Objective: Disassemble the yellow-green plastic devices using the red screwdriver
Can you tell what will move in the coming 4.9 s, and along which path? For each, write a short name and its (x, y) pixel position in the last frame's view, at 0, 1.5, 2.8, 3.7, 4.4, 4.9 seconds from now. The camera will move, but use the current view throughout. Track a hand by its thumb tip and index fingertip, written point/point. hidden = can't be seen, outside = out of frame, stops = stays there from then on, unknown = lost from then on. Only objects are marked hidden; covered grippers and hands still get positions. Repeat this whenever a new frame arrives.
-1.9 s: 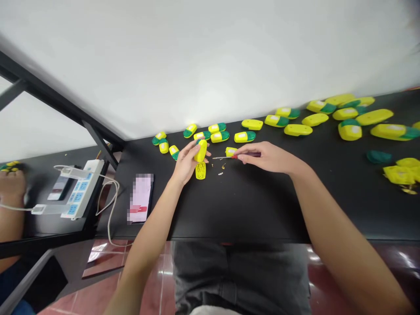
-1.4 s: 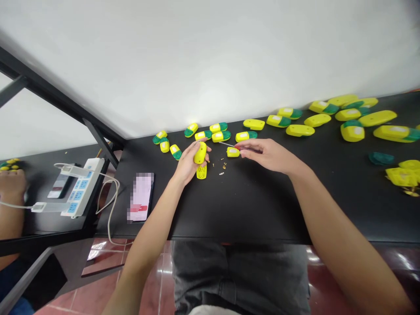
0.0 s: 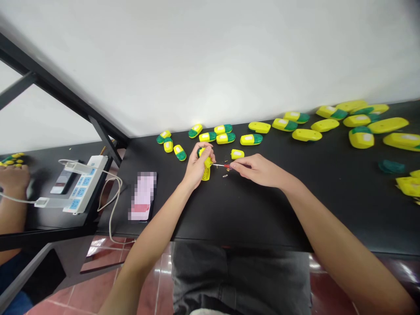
right hand: (229, 165)/(242, 177) (229, 165)/(229, 178) (230, 160)/(227, 165) (230, 160)/(228, 164) stops

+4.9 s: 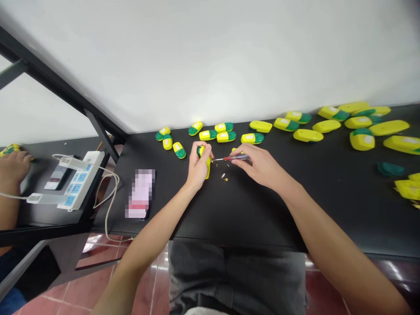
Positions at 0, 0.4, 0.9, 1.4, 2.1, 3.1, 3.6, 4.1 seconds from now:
red screwdriver: (232, 157) (232, 159) (231, 159) (232, 160) (233, 161) (235, 158) (243, 151) (246, 144)
yellow plastic device body: (205, 156) (204, 155) (204, 155) (204, 155) (204, 155) (203, 155) (217, 162) (219, 159)
left hand: (211, 143)/(206, 150) (211, 143)/(206, 150) (211, 143)/(206, 150) (211, 143)/(206, 150) (210, 143)/(205, 149) (206, 141)/(203, 148) (229, 164)/(227, 166) (225, 166)/(229, 144)
right hand: (232, 160)/(229, 160) (232, 162)/(230, 164) (231, 160)/(228, 162) (232, 162)/(228, 165) (230, 164)/(225, 162) (235, 158)/(231, 159) (241, 151)/(237, 155) (232, 156)/(237, 159)

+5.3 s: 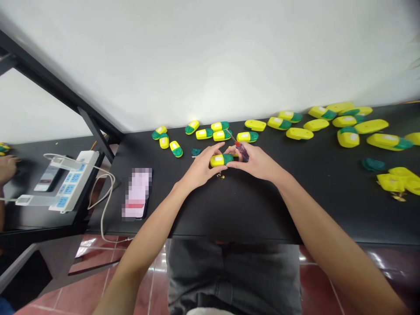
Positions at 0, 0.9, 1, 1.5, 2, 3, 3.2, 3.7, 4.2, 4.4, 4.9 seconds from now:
yellow plastic device body: (220, 160) (220, 158) (220, 158) (222, 168) (206, 146) stops
left hand: (226, 168)/(226, 143) (226, 165)/(225, 143) (228, 167)/(227, 145) (227, 161)/(233, 153) (211, 145)/(210, 134) (214, 151)/(212, 136) (213, 149)/(210, 135) (215, 150)/(212, 137) (213, 148)/(210, 136) (215, 150)/(212, 137) (216, 151)/(213, 137)
right hand: (226, 163)/(234, 158) (225, 160)/(234, 156) (224, 161)/(232, 156) (224, 164)/(233, 161) (234, 147)/(236, 158) (235, 147)/(247, 163) (234, 147)/(239, 159) (234, 149)/(238, 162) (236, 148)/(236, 158) (235, 152)/(235, 152) (236, 148)/(235, 156)

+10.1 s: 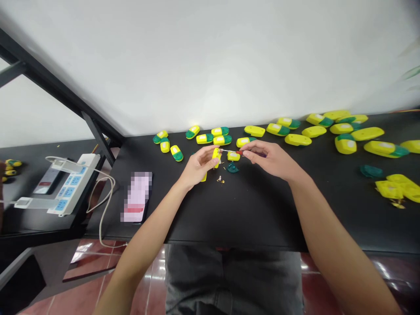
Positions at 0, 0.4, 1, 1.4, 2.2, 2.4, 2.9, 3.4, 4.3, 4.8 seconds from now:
left hand: (222, 161)/(221, 148) (221, 161)/(221, 148) (222, 164)/(221, 150) (221, 161)/(218, 148) (221, 162)/(218, 148) (220, 162)/(218, 148) (221, 162)/(219, 148) (221, 162)/(218, 148) (223, 169)/(220, 156) (222, 170)/(220, 158)
right hand: (240, 153)/(241, 156) (240, 154)/(240, 157) (241, 157)/(237, 160) (240, 155)/(236, 157) (241, 153)/(247, 164) (241, 154)/(239, 158) (240, 156)/(240, 161) (241, 157)/(240, 159) (240, 162)/(241, 159) (240, 158)/(243, 163)

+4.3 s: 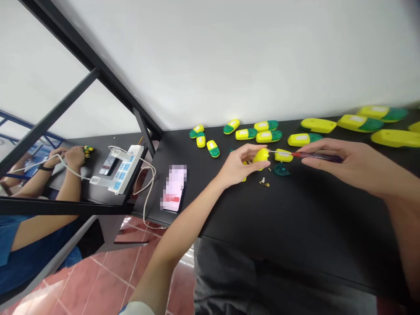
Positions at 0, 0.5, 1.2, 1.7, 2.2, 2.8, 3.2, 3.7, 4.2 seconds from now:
red screwdriver: (306, 156) (300, 156) (301, 152) (303, 151) (326, 136) (274, 160) (303, 146) (310, 142) (314, 140)
yellow plastic device body: (261, 157) (260, 159) (259, 156) (262, 156) (242, 148) (251, 159) (258, 163) stops
left hand: (274, 167)/(268, 152) (272, 169)/(268, 153) (272, 164)/(267, 149) (275, 166)/(268, 151) (247, 135)/(250, 137) (259, 148)/(262, 150) (270, 159)/(267, 160) (273, 161)/(270, 162) (274, 161)/(271, 162)
right hand: (297, 161)/(295, 157) (299, 156)/(298, 162) (302, 152)/(301, 161) (302, 152)/(294, 154) (296, 150)/(318, 158) (267, 176)/(274, 174) (274, 165)/(292, 161) (278, 157)/(303, 162) (280, 156)/(304, 159)

